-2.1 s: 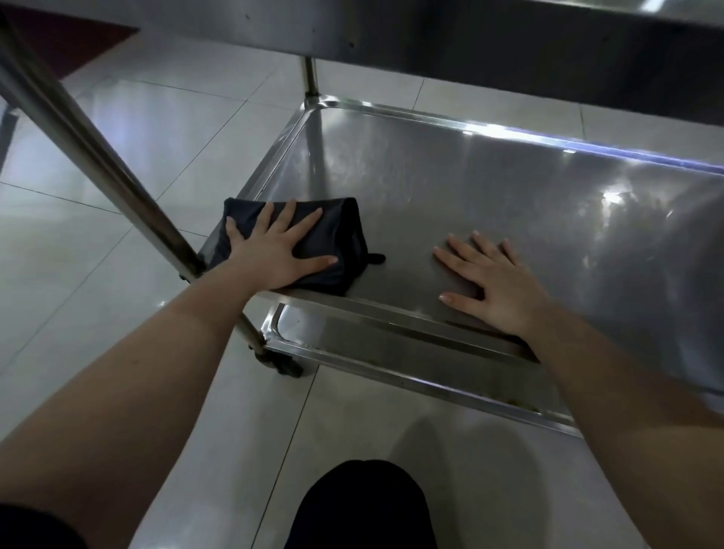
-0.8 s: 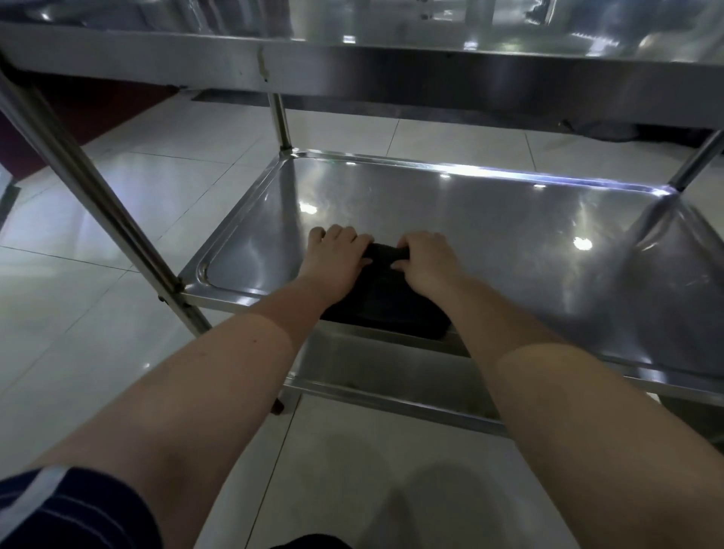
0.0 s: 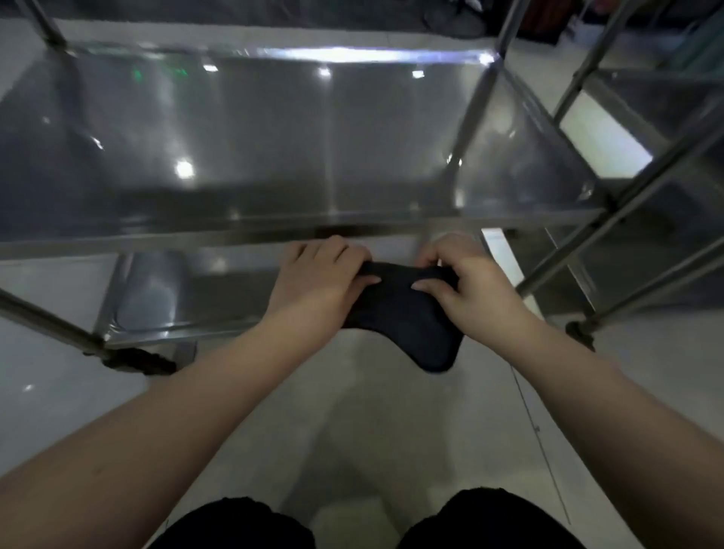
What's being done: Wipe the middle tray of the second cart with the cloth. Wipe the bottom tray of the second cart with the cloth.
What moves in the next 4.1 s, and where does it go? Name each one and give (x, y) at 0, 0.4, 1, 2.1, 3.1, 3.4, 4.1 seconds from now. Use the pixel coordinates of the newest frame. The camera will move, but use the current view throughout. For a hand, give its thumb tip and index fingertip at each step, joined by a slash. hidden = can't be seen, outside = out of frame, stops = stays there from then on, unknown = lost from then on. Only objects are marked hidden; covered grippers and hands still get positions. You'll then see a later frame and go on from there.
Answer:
dark folded cleaning cloth: (402, 308) (397, 346) (406, 290) (390, 280) (456, 282) (392, 256) (401, 278)
left hand: (372, 272)/(359, 265) (371, 329)/(370, 320) (379, 255)/(374, 247) (332, 269)/(326, 248) (340, 272)/(335, 250) (340, 273)/(336, 251) (343, 265)/(340, 246)
right hand: (418, 282)/(419, 273) (417, 335)/(415, 327) (414, 262)/(416, 244) (361, 290)/(364, 260) (422, 289)/(432, 260) (356, 260)/(361, 235) (369, 288)/(372, 259)

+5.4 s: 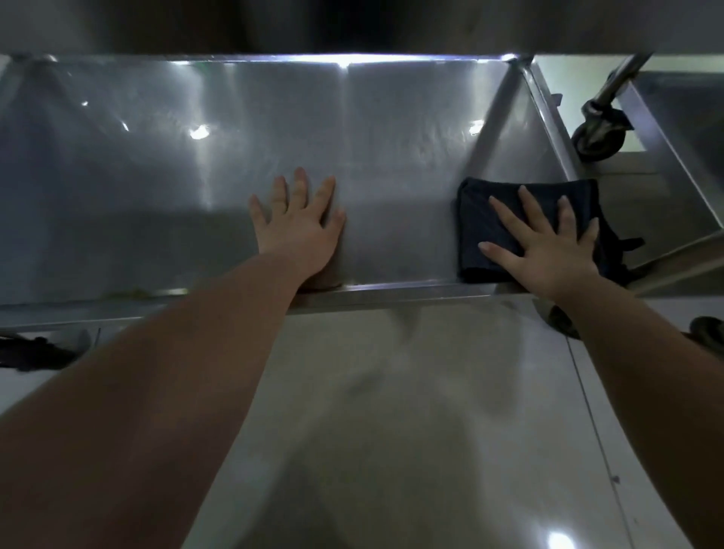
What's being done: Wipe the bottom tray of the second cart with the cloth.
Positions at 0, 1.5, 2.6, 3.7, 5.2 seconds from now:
dark folded cleaning cloth: (536, 232) (346, 203) (300, 258) (129, 260) (7, 210)
left hand: (338, 207)/(329, 175) (239, 228)/(240, 193) (357, 250)/(335, 209) (196, 255)/(173, 199) (70, 208)/(51, 159)
right hand: (480, 247)/(496, 200) (304, 216)/(324, 173) (374, 238)/(384, 206) (300, 236)/(317, 196) (161, 254)/(166, 214)

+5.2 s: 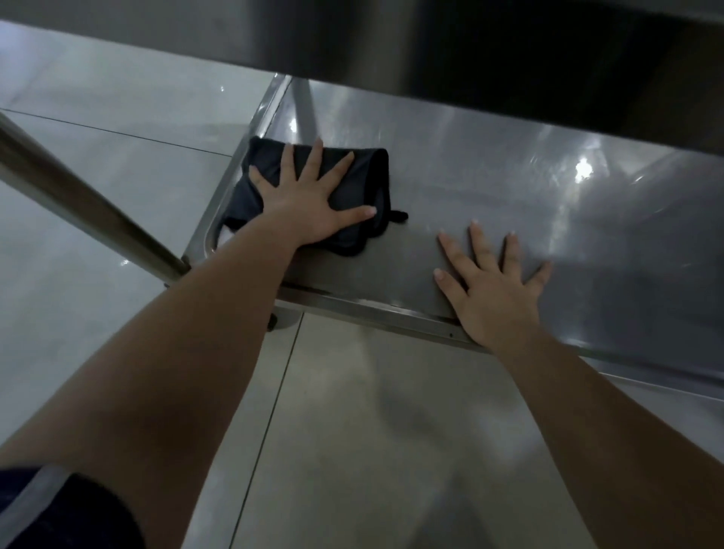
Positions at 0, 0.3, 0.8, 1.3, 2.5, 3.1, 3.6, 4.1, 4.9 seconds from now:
dark folded cleaning cloth: (312, 195) (287, 238) (302, 241) (416, 268) (597, 300) (598, 308) (586, 314) (661, 346) outside
left hand: (375, 208)/(348, 156) (349, 249)/(323, 188) (375, 254)/(342, 192) (479, 288)/(439, 221) (483, 272)/(483, 230) (493, 272)/(496, 232) (571, 264)/(573, 244) (619, 307)/(615, 288) outside
right hand: (440, 269)/(446, 230) (439, 270)/(447, 233) (557, 284)/(562, 250) (557, 281)/(564, 247) (573, 297)/(584, 256) (559, 289)/(564, 253) (627, 276)/(628, 268) outside/(719, 320) outside

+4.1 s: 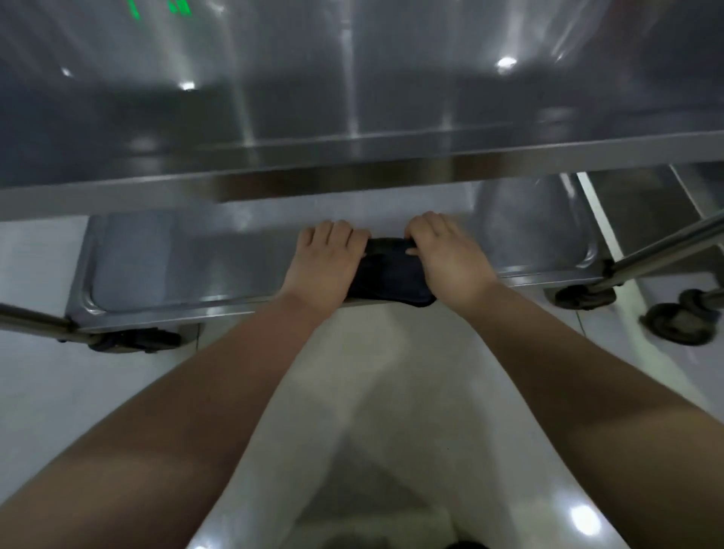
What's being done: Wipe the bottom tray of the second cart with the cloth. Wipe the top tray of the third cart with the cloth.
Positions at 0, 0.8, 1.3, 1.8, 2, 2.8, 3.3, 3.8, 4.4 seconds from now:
dark folded cleaning cloth: (387, 269) (475, 482) hidden hidden hidden hidden hidden hidden hidden
left hand: (350, 253)/(351, 240) (401, 461)/(417, 436) unknown
right hand: (418, 247)/(417, 241) (554, 484)/(529, 455) unknown

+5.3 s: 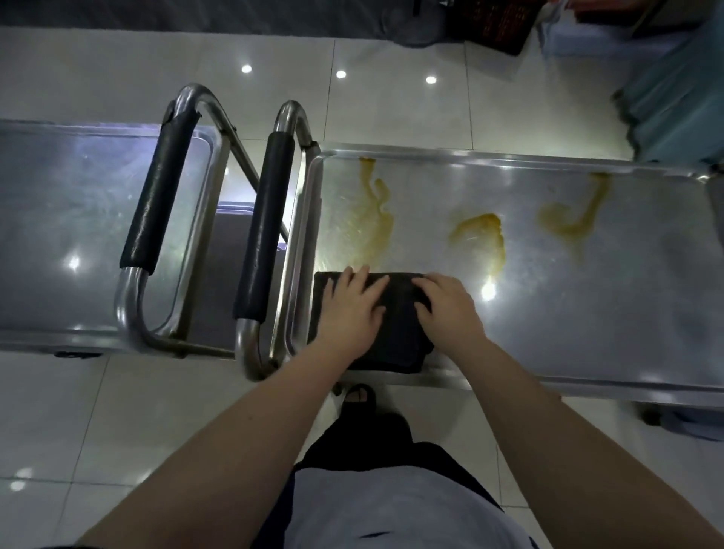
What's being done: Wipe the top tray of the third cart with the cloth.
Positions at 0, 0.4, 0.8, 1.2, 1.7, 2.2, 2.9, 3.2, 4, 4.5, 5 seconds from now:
dark folded cleaning cloth: (376, 320) (368, 321) (371, 323) (352, 340) (315, 320) (315, 185) (314, 254) (321, 176) (316, 175) (321, 166) (348, 169)
left hand: (380, 307)/(382, 274) (398, 318)/(388, 281) (407, 313)/(388, 280) (387, 328)/(362, 294) (351, 308)/(329, 276) (350, 176)/(335, 151) (351, 239)/(334, 209) (356, 164)/(338, 140) (346, 164)/(326, 142) (351, 149)/(327, 126) (380, 161)/(361, 137)
right hand: (420, 301)/(415, 278) (447, 299)/(447, 269) (463, 263)/(464, 236) (436, 228)/(435, 203) (402, 208)/(402, 184) (399, 205)/(399, 180) (399, 204)/(401, 178) (401, 200)/(403, 175) (407, 194)/(408, 170) (435, 192)/(439, 168) (436, 191)/(440, 166)

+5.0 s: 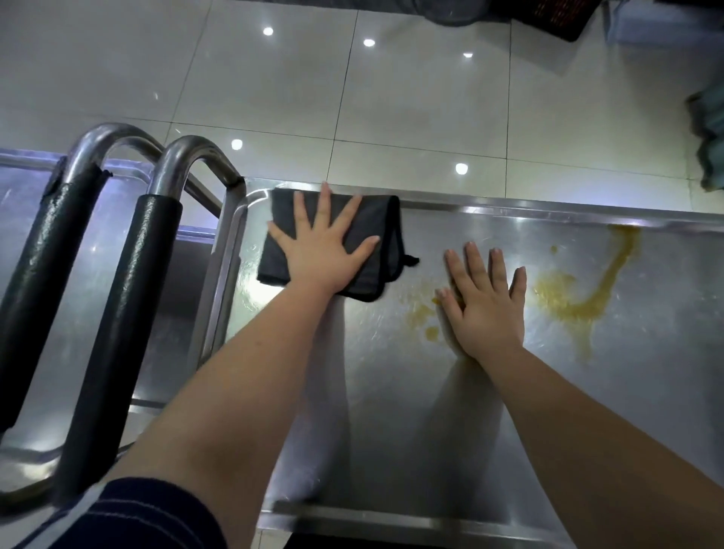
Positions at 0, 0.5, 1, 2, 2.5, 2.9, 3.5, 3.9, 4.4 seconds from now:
dark folded cleaning cloth: (331, 242) (368, 247) (318, 259) (359, 281) (359, 354) (280, 456) (275, 457) (267, 321) (267, 333)
left hand: (374, 236)/(353, 196) (411, 240)/(388, 203) (368, 251)/(344, 212) (405, 275)/(381, 233) (406, 366)/(385, 316) (323, 447)/(296, 393) (337, 450)/(297, 397) (327, 311)/(296, 265) (326, 334)/(296, 286)
right hand: (447, 286)/(457, 248) (447, 285)/(459, 248) (446, 287)/(456, 248) (445, 295)/(454, 257) (446, 292)/(453, 254) (436, 302)/(445, 263) (408, 314)/(420, 273) stops

